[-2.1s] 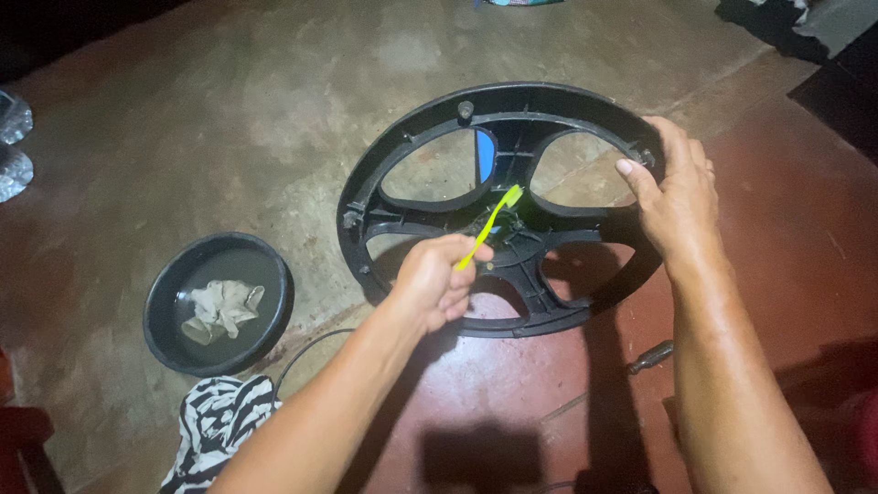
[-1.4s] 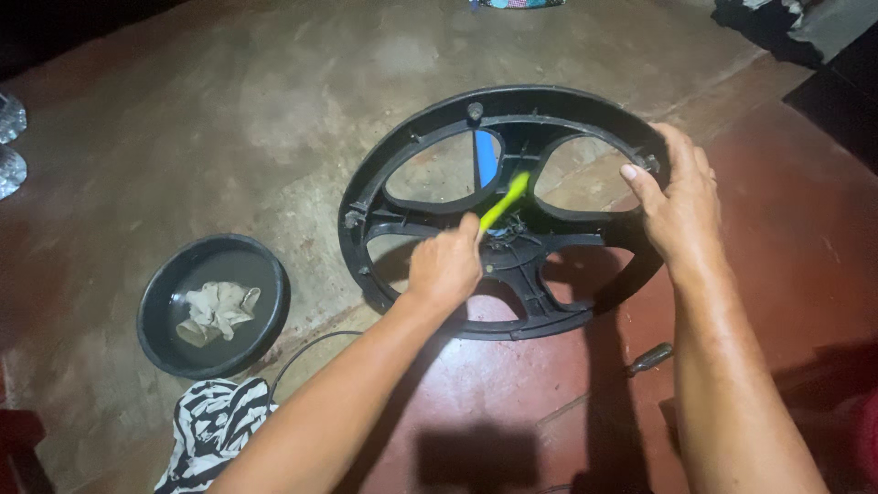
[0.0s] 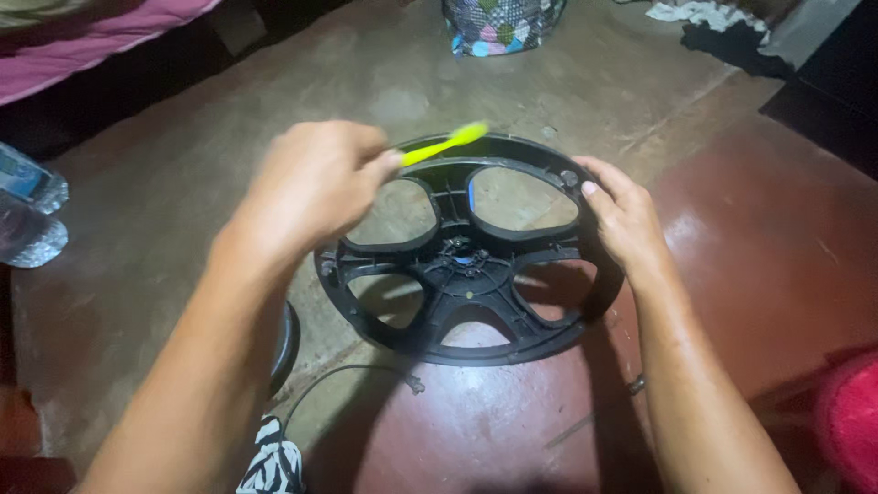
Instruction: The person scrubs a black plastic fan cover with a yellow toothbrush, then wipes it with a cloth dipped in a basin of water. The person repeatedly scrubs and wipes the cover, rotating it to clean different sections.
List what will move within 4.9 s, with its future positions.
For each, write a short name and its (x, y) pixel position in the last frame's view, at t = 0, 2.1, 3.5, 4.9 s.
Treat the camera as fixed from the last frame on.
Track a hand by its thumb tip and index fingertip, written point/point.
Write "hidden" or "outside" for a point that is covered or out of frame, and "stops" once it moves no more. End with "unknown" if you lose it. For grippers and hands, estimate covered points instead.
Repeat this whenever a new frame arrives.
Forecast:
black plastic fan base with blue pole: (466, 258) (584, 243) stops
yellow toothbrush: (432, 148) (313, 449) stops
off-white cleaning cloth: (222, 359) (222, 359) (241, 323) (201, 327)
left hand: (389, 164)/(379, 170) (235, 388)/(233, 371) (251, 351)/(254, 344) (227, 341)/(232, 325)
right hand: (585, 189)/(578, 163) (354, 266)/(350, 236) (265, 346)/(255, 320) (212, 325)/(196, 306)

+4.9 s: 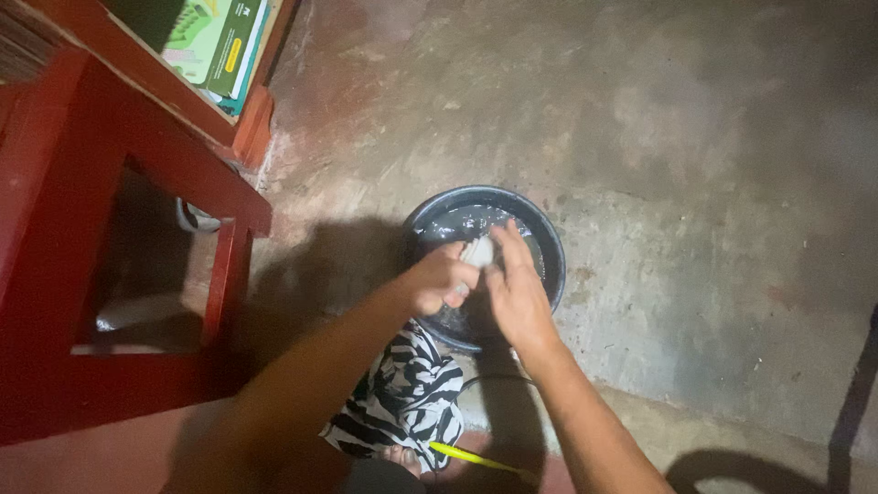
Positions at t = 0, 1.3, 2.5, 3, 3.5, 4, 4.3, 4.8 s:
off-white cleaning cloth: (475, 257) (491, 279) (574, 359) outside outside outside (857, 392) outside
left hand: (477, 282)/(487, 261) (489, 284)/(487, 272) (552, 370)/(570, 344) outside outside outside outside outside
right hand: (491, 271)/(490, 232) (489, 290)/(493, 281) (613, 382)/(623, 352) outside outside outside outside outside

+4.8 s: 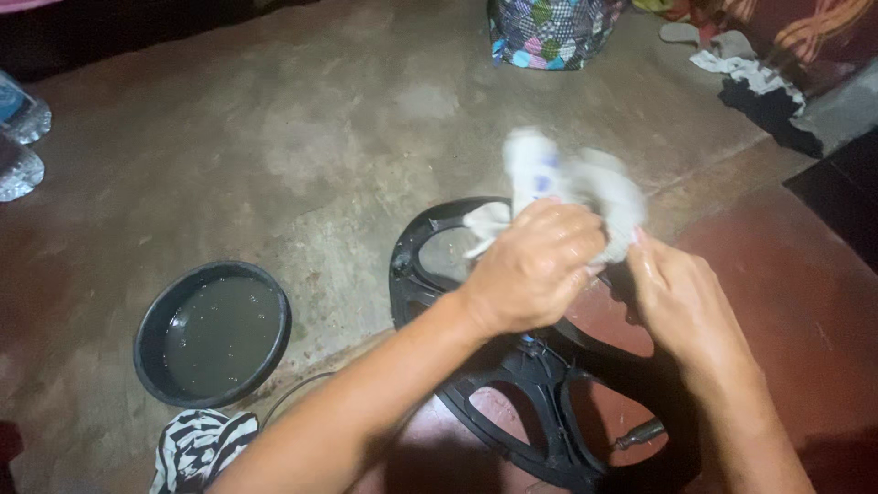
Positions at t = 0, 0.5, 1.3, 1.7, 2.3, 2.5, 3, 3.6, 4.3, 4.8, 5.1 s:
black plastic fan base with blue pole: (542, 354) (529, 333) (530, 333) (524, 330) (508, 315) (504, 310) (490, 306) (482, 298) (479, 293) stops
off-white cleaning cloth: (569, 192) (412, 144) (491, 210) (502, 211) (453, 250) (490, 216) (483, 185) (496, 222) (504, 205) (498, 193) (490, 243)
left hand: (572, 270)/(586, 248) (366, 136)/(379, 126) (515, 250)/(510, 229) (520, 247)/(525, 230) (440, 227)/(443, 196) (483, 223)/(489, 189) (469, 215)/(493, 191) (476, 214)/(498, 192) (482, 223)/(512, 199) (477, 222)/(500, 192) (488, 221)/(507, 192)
right hand: (623, 231)/(615, 262) (571, 201)/(581, 236) (587, 209)/(563, 217) (565, 196)/(550, 218) (616, 226)/(606, 219) (619, 255)/(602, 239) (581, 225)/(561, 220) (560, 197)/(545, 195) (556, 188)/(536, 190) stops

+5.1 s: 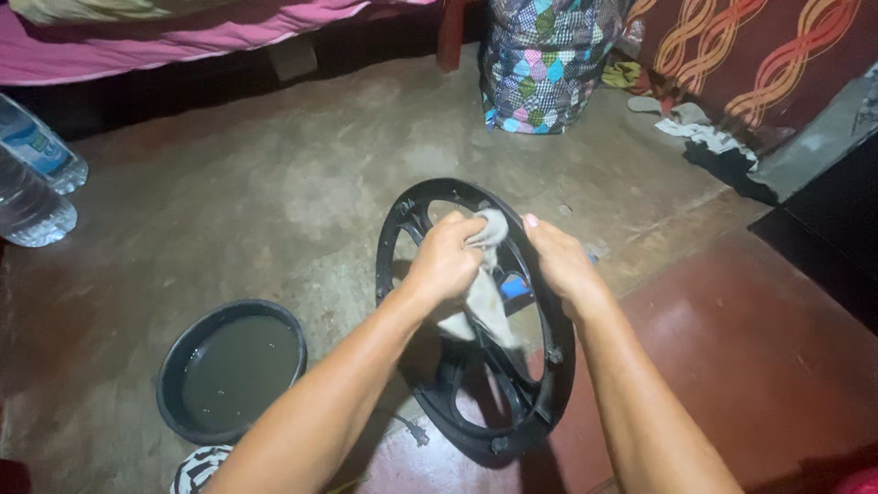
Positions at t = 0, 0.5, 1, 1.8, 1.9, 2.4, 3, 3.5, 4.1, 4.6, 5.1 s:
black plastic fan base with blue pole: (475, 327) (453, 304) (449, 306) (472, 317) (474, 315) (472, 316) (474, 319) (464, 312) (459, 309) (475, 324) (474, 318)
off-white cleaning cloth: (483, 274) (467, 229) (462, 226) (336, 216) (279, 195) (485, 199) (488, 215) (467, 245) (441, 250) (483, 215) (488, 252)
left hand: (481, 255)/(496, 231) (475, 265)/(485, 244) (459, 253)/(476, 233) (305, 206)/(319, 184) (243, 195)/(255, 163) (464, 230)/(481, 216) (476, 250)/(497, 237) (469, 244)/(471, 212) (437, 241)/(444, 213) (468, 237)/(487, 219) (502, 284)/(524, 264)
right hand: (534, 221)/(521, 225) (528, 281)/(500, 291) (524, 280)/(499, 287) (572, 277)/(546, 289) (572, 278)/(547, 288) (569, 273)/(544, 264) (564, 265)/(534, 260) (544, 280)/(527, 274) (537, 278)/(524, 271) (563, 264)/(538, 266) (557, 260)/(529, 261)

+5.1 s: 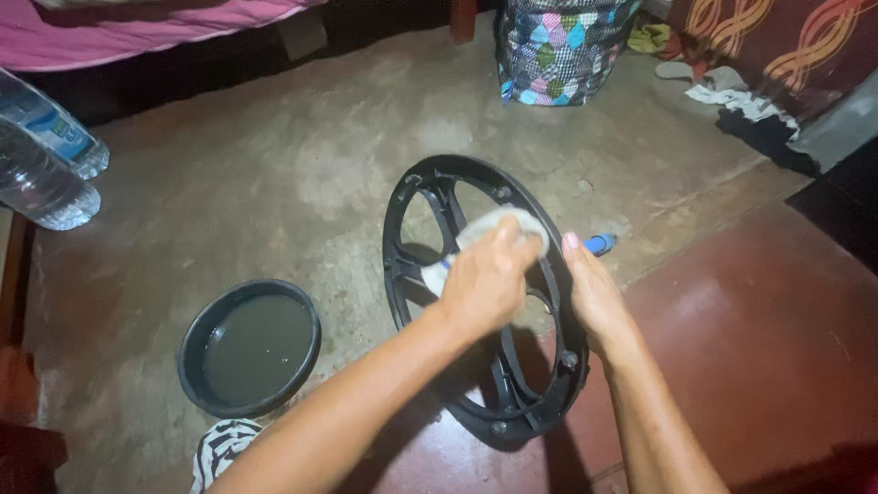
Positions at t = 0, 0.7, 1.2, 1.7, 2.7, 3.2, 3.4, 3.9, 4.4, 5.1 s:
black plastic fan base with blue pole: (486, 302) (485, 302) (479, 296) (477, 297) (448, 266) (473, 303) (477, 309) (476, 305) stops
off-white cleaning cloth: (499, 233) (526, 245) (506, 260) (514, 286) (480, 263) (455, 257) (463, 197) (506, 169) (439, 236) (481, 258)
left hand: (514, 267)/(537, 246) (504, 270)/(534, 250) (515, 310)/(534, 284) (517, 331)/(544, 309) (483, 267)/(484, 229) (445, 235)/(451, 208) (467, 210)/(469, 169) (487, 191)/(504, 180) (421, 205)/(438, 190) (479, 240)/(502, 217)
right hand: (572, 242)/(543, 243) (569, 241)/(542, 241) (568, 248)/(533, 276) (567, 250)/(536, 251) (530, 291)/(502, 300) (565, 248)/(532, 261) (547, 296)/(541, 248) (544, 296)/(524, 251) (541, 266)/(524, 261) (548, 258)/(529, 253)

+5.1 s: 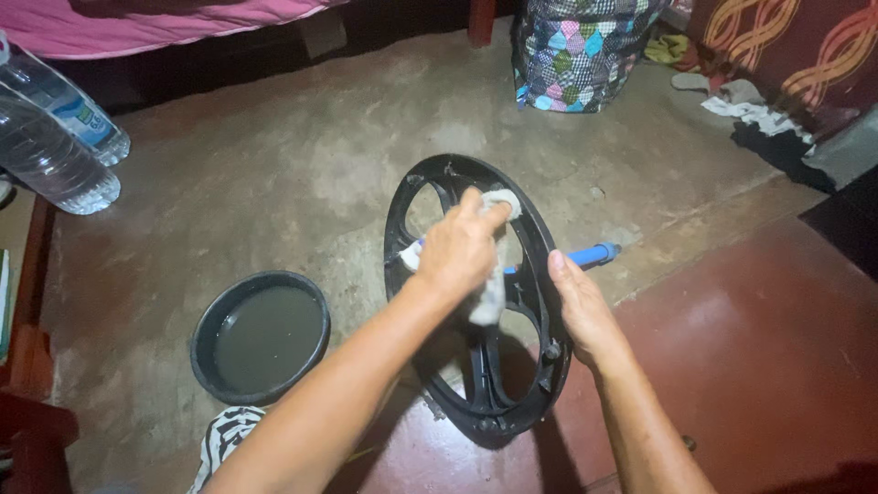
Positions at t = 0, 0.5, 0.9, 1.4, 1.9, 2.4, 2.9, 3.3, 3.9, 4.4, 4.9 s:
black plastic fan base with blue pole: (479, 302) (478, 301) (477, 298) (476, 302) (475, 301) (478, 298) (472, 296) (474, 295) (474, 297) (476, 299) (495, 289)
off-white cleaning cloth: (491, 254) (457, 258) (441, 222) (349, 257) (372, 254) (427, 241) (392, 341) (366, 419) (474, 197) (482, 274) (437, 272)
left hand: (490, 236)/(513, 213) (448, 206)/(438, 204) (450, 170)/(442, 171) (338, 184)/(332, 142) (398, 196)/(399, 194) (436, 196)/(428, 200) (399, 474)/(399, 467) (371, 406)/(361, 400) (484, 212)/(495, 198) (495, 242)/(517, 229) (443, 251)/(452, 244)
right hand: (558, 256)/(540, 251) (553, 269)/(528, 272) (553, 271)/(527, 275) (550, 272)/(524, 275) (552, 272)/(526, 278) (552, 272)/(525, 275) (545, 262)/(521, 262) (545, 260)/(521, 263) (548, 254)/(523, 259) (548, 256)/(523, 260) (571, 260)/(560, 251)

